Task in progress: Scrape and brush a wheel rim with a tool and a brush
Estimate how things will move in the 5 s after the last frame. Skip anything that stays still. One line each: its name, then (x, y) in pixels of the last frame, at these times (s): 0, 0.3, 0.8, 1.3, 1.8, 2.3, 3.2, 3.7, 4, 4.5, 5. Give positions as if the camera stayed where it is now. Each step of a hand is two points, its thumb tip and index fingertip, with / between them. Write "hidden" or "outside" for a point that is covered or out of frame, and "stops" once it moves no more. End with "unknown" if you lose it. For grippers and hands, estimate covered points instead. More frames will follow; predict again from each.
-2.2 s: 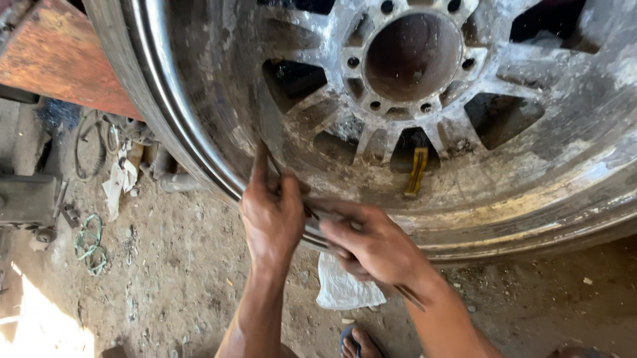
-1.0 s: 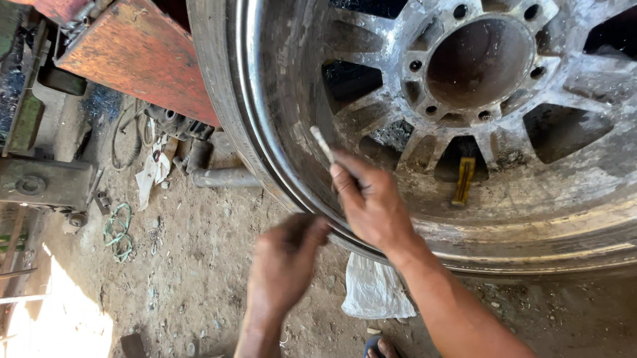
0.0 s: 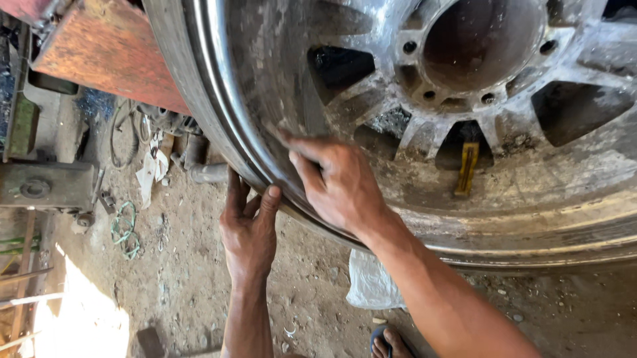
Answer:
long metal scraper: (275, 132) (282, 146) (267, 126) (283, 142) (292, 158) (284, 161) (283, 161) (279, 167) (278, 158) (278, 159) (284, 170)
left hand: (279, 179)/(231, 162) (279, 181)/(232, 164) (281, 180)/(233, 164) (281, 178)/(233, 163) (281, 182)/(234, 168) (285, 183)/(235, 166) (295, 177)/(230, 166) (276, 161)/(232, 154) (266, 154)/(231, 155) stops
right hand: (293, 158)/(276, 147) (297, 175)/(281, 168) (291, 156)/(272, 144) (283, 144)/(267, 133) (299, 169)/(282, 165) (307, 178)/(290, 180) (307, 184)/(289, 174) (302, 191)/(284, 182) (301, 184)/(283, 174) (302, 183)/(286, 178) (309, 188)/(289, 186)

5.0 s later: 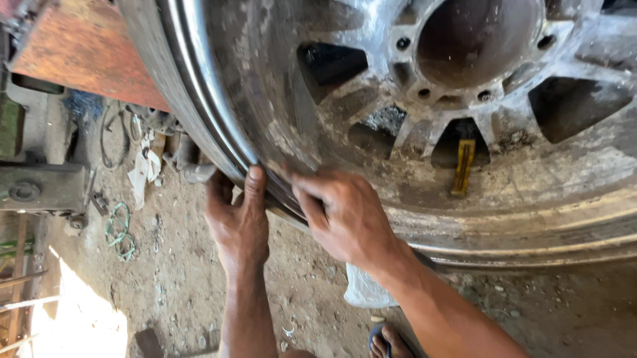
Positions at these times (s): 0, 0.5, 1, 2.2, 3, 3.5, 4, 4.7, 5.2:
long metal scraper: (279, 171) (275, 166) (273, 144) (290, 174) (276, 151) (265, 155) (271, 157) (259, 136) (264, 137)
left hand: (256, 157)/(226, 158) (258, 161)/(226, 160) (268, 158)/(228, 155) stops
right hand: (305, 190)/(284, 188) (303, 192)/(283, 186) (296, 167)/(273, 167) (308, 191)/(289, 195) (303, 179)/(283, 167) (297, 183)/(274, 174) (295, 178)/(280, 170) (293, 161)/(268, 151) (295, 161)/(273, 153)

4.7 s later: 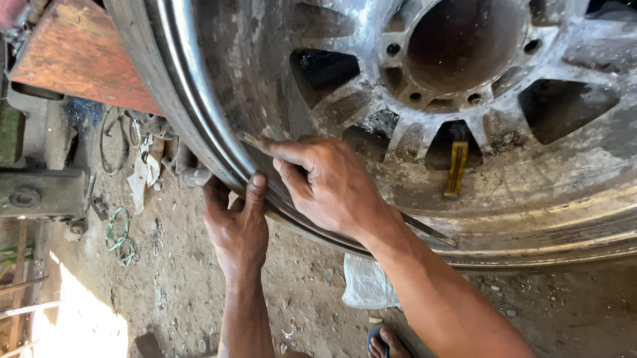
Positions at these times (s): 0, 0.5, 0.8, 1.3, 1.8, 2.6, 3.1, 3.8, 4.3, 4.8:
long metal scraper: (250, 140) (254, 142) (251, 133) (251, 141) (251, 135) (255, 134) (253, 120) (255, 146) (249, 145) (246, 138)
left hand: (259, 164)/(220, 161) (259, 163)/(219, 161) (259, 163)/(218, 161) (260, 161)/(217, 159) (261, 162)/(222, 163) (262, 165)/(223, 161) (259, 166)/(220, 163) (260, 176)/(234, 164) stops
right hand: (284, 165)/(259, 155) (286, 165)/(264, 157) (279, 162)/(254, 155) (277, 158)/(255, 157) (276, 152)/(253, 140) (273, 153)/(258, 154) (271, 148)/(252, 136) (274, 172)/(265, 147) (273, 168)/(256, 138) (276, 174)/(263, 144)

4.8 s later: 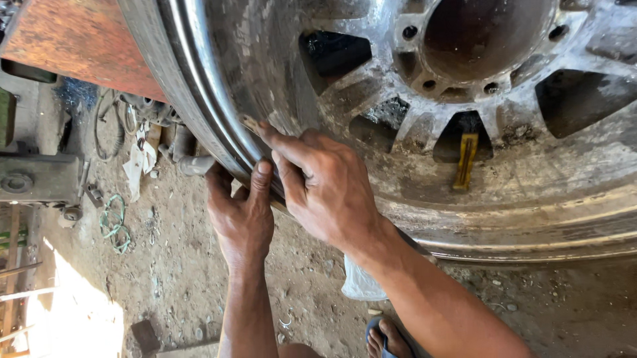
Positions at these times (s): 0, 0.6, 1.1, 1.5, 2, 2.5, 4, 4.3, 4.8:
long metal scraper: (251, 124) (253, 126) (256, 137) (254, 134) (252, 117) (259, 133) (247, 97) (247, 90) (252, 108)
right hand: (282, 163)/(268, 132) (280, 162)/(268, 133) (283, 169)/(270, 139) (282, 162)/(267, 131) (276, 146)/(259, 115) (280, 157)/(269, 129) (271, 128)/(254, 115) (271, 124)/(251, 90) (270, 137)/(255, 122)

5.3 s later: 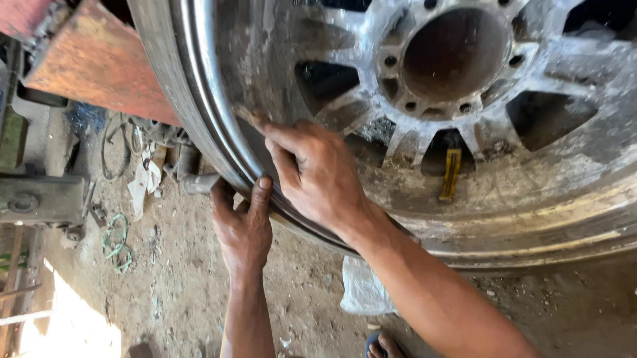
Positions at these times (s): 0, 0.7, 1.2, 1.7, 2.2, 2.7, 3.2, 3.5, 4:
long metal scraper: (248, 116) (250, 132) (243, 114) (245, 114) (231, 127) (266, 138) (407, 169) (419, 173) (438, 210)
left hand: (265, 174)/(230, 168) (264, 169)/(230, 167) (263, 173)/(228, 170) (264, 172)/(230, 168) (267, 175)/(236, 172) (273, 194)/(236, 176) (269, 201)/(235, 176) (251, 215)/(237, 179) (242, 226)/(235, 184)
right hand: (269, 145)/(252, 131) (269, 157)/(254, 150) (262, 141)/(246, 129) (264, 146)/(249, 132) (264, 147)/(238, 114) (295, 133)/(274, 130) (267, 152)/(242, 120) (311, 191)/(283, 172) (333, 217)/(307, 200)

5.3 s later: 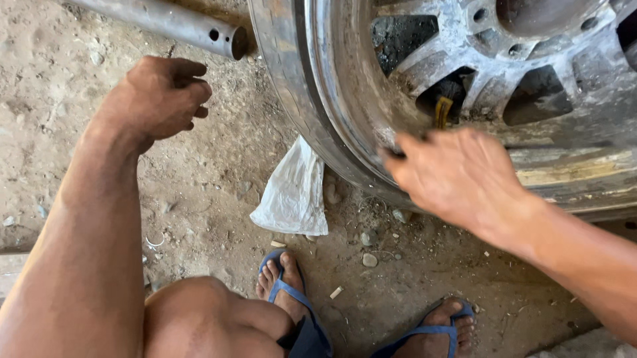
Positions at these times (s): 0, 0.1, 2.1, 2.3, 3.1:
long metal scraper: (518, 147) (501, 129) hidden hidden outside
yellow-handled brush: (441, 112) hidden (436, 85) (425, 92) (442, 105)
left hand: (203, 95)/(202, 76) (215, 94)/(214, 79) (412, 96)/(398, 97) (401, 91)/(389, 85) (404, 102)/(391, 111)
right hand: (396, 158)/(384, 139) (376, 135)/(360, 108) unknown

